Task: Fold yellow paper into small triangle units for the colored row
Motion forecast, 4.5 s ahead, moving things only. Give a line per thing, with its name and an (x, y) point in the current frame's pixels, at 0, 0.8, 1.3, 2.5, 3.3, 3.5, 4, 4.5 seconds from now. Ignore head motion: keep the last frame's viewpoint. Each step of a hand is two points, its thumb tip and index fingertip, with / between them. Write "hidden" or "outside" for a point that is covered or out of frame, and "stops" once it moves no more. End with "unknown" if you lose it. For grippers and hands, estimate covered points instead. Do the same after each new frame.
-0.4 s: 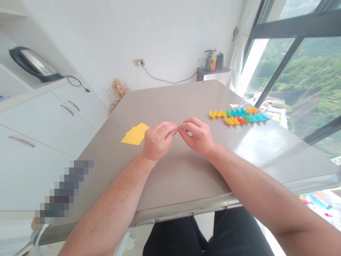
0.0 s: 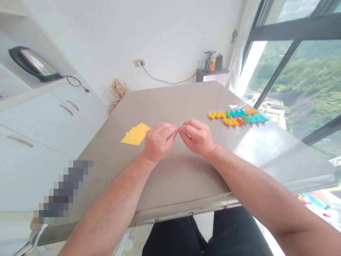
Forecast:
right hand: (183, 129)/(181, 135) (183, 129)/(180, 133) (184, 127)/(183, 133) (184, 131)/(185, 134) (179, 130)/(183, 134) (176, 132)/(182, 136) (178, 131)/(184, 135) (181, 128)/(182, 123)

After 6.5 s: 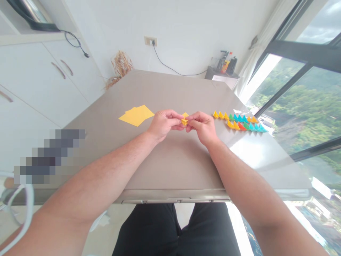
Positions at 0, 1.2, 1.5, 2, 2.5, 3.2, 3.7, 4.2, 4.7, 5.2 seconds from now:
right hand: (189, 123)/(188, 121) (183, 120)/(185, 122) (184, 120)/(186, 122) (183, 119)/(186, 122) (183, 117)/(187, 122) (184, 118)/(188, 122) (184, 118)/(186, 121) (184, 119)/(186, 122) (185, 120)/(186, 123) (181, 122)/(183, 124)

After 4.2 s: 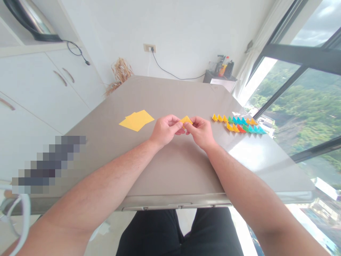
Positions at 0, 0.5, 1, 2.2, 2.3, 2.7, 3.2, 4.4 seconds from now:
small folded yellow paper: (186, 120) (186, 120) (183, 122) (182, 121) (182, 120) (177, 116) (187, 118) (182, 126)
left hand: (186, 122)/(182, 125) (186, 122)/(181, 126) (182, 122)/(179, 124) (180, 119)/(180, 123) (180, 119)/(179, 123) (176, 115)/(175, 116) (182, 125)/(184, 121) (182, 125)/(178, 123)

